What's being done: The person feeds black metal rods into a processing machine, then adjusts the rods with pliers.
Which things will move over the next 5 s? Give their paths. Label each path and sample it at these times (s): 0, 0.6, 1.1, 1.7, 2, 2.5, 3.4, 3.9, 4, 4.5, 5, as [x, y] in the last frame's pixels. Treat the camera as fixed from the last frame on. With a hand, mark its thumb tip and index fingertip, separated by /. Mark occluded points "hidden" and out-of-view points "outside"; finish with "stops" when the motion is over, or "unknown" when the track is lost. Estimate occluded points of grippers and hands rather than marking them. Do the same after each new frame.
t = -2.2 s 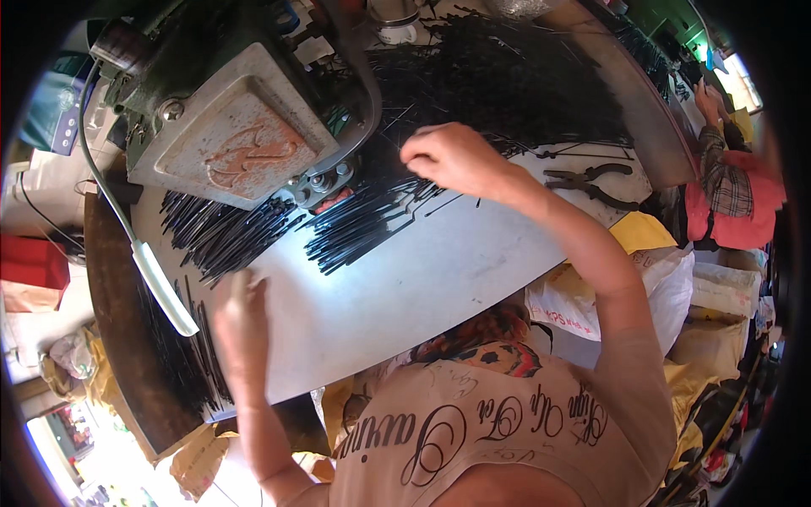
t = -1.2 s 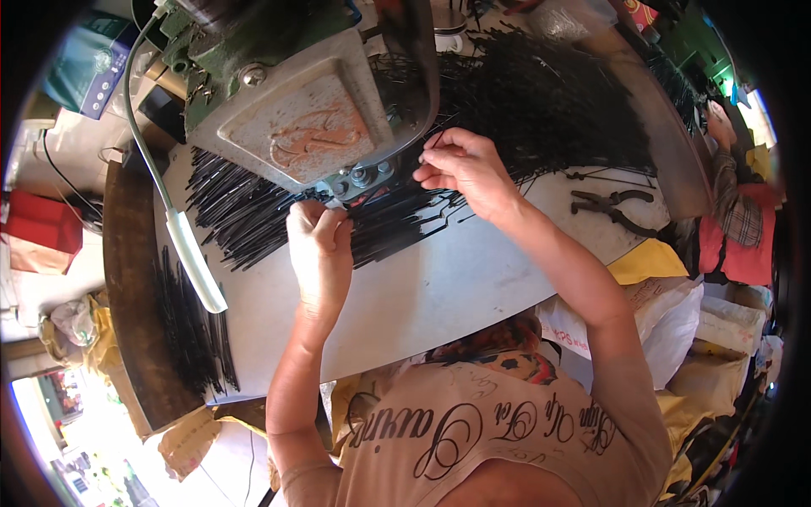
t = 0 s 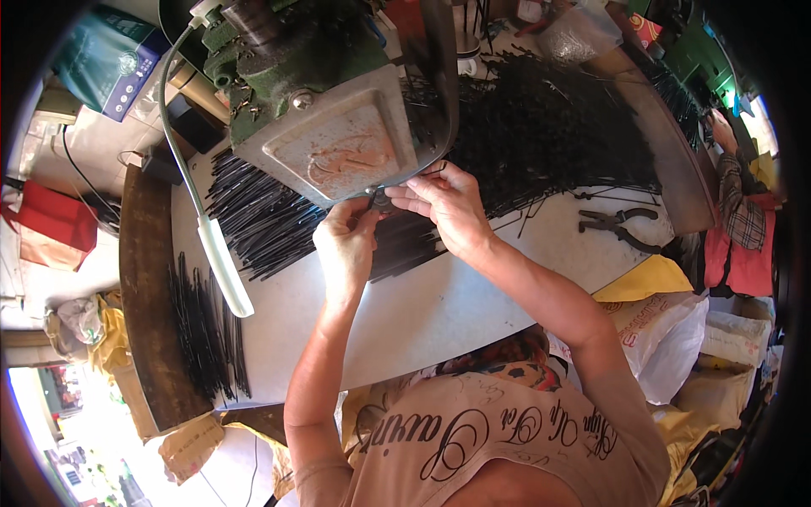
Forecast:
short black metal rod: [369, 203] [367, 204] [405, 208] [456, 224] [433, 229] [421, 226] [375, 244] [361, 206] [354, 203] [363, 196] [381, 199]
thin bent black wire: [438, 167] [436, 171] [435, 174] [446, 190] hidden hidden hidden hidden hidden hidden hidden
long black channel rod: hidden hidden hidden hidden [319, 227] [336, 258] [367, 287] [344, 215] [335, 214] [346, 210] [373, 202]
left hand: [375, 211]/[373, 203] [371, 210]/[368, 201] [386, 209]/[387, 216] [322, 251]/[321, 233] [333, 235]/[333, 225] [365, 219]/[358, 199] [374, 259]/[381, 274] [362, 213]/[383, 223] [341, 198]/[362, 205] [346, 196]/[366, 201] [346, 202]/[359, 207]

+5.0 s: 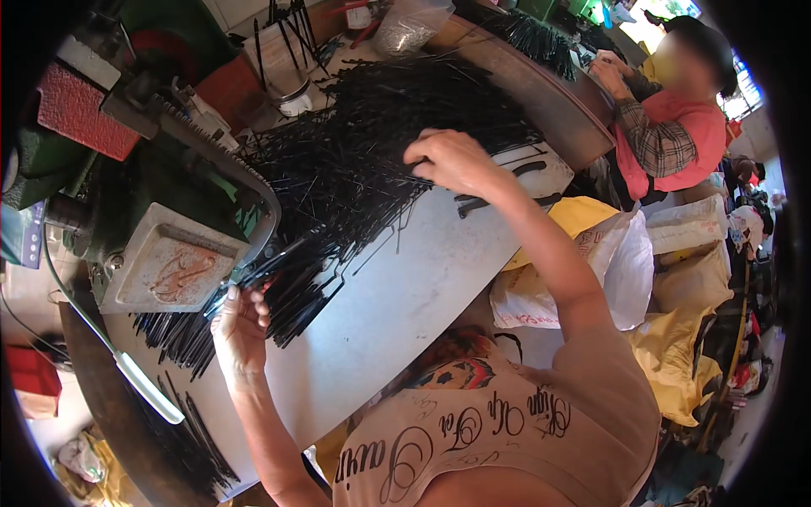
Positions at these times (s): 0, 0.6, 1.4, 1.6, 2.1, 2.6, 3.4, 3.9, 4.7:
short black metal rod: [260, 270] [275, 328] [275, 321] [277, 320] [276, 325] [285, 328] [288, 327] [291, 331] hidden
long black channel rod: [253, 275] [281, 345] [274, 341] [276, 340] [273, 342] [280, 332] [283, 330] [283, 332] [209, 442]
long thin black wire rod: hidden [306, 204] [343, 280] [342, 280] [340, 293] [318, 317] [311, 320] [304, 327] [213, 444]
left hand: [229, 286]/[244, 285] [264, 296]/[262, 298] [265, 300]/[258, 289] [266, 298]/[258, 288] [265, 303]/[266, 305] [264, 290]/[268, 297] [264, 287]/[269, 295] [264, 283]/[258, 290] [211, 419]/[203, 422]
right hand: [420, 171]/[410, 158] [329, 230]/[316, 224] [258, 264]/[264, 267] [256, 262]/[258, 263] [271, 268]/[280, 276] [260, 270]/[268, 283] [259, 268]/[268, 283] [267, 266]/[280, 280] [339, 217]/[342, 218]

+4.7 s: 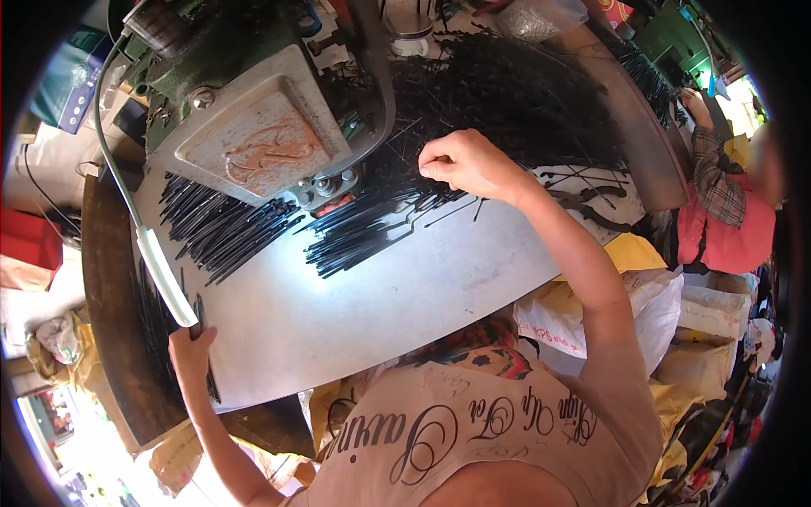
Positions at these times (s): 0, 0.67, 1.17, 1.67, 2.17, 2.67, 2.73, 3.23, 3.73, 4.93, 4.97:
thin bent black wire: hidden [383, 144] [416, 176] [377, 184] [354, 197] [366, 200] [366, 203] [369, 192] [365, 172] [383, 155] [383, 155]
short black metal rod: hidden hidden [329, 230] [338, 223] [344, 255] [268, 269] [287, 295] [323, 312] [307, 208] [314, 203] [314, 203]
left hand: [214, 332]/[204, 333] [343, 237]/[344, 230] [336, 239]/[333, 234] [330, 246]/[326, 234] [344, 248]/[349, 248] [262, 274]/[268, 263] [274, 294]/[278, 286] [325, 313]/[322, 298] [310, 219]/[307, 208] [312, 217]/[307, 201] [313, 217]/[308, 201]
right hand: [426, 167]/[428, 169] [397, 156]/[400, 157] [436, 183]/[440, 181] [378, 195]/[377, 197] [353, 207]/[365, 221] [365, 204]/[377, 215] [368, 209]/[380, 218] [366, 201]/[373, 202] [357, 182]/[355, 186] [360, 156]/[361, 161] [360, 156]/[361, 161]

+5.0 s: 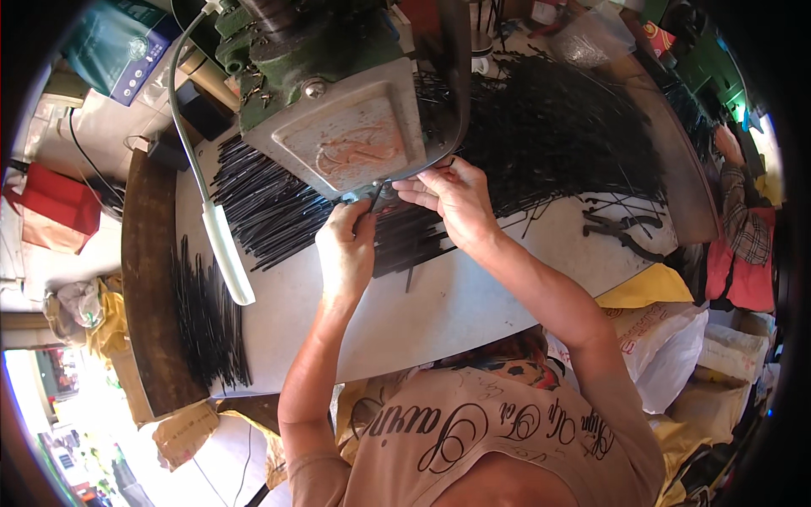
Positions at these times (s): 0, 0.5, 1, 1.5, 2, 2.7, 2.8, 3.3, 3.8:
thin bent black wire: [444, 165] [443, 164] [444, 167] [422, 196] [424, 185] hidden hidden hidden hidden
short black metal rod: [371, 203] [371, 202] [380, 209] [440, 224] [437, 222] [426, 220] [426, 219] [426, 221] hidden
long black channel rod: hidden hidden hidden hidden [318, 216] [365, 210] [365, 210] [365, 211] [360, 189]
left hand: [369, 216]/[365, 200] [368, 217]/[367, 203] [370, 217]/[368, 205] [426, 242]/[429, 249] [328, 236]/[328, 227] [358, 226]/[361, 202] [359, 224]/[361, 201] [359, 227]/[362, 204] [343, 231]/[362, 193]
right hand: [422, 163]/[421, 168] [420, 161]/[419, 168] [424, 164]/[420, 169] [428, 219]/[429, 221] [415, 193]/[429, 215] [399, 187]/[405, 207] [401, 186]/[405, 205] [400, 190]/[401, 207] [399, 186]/[398, 201]

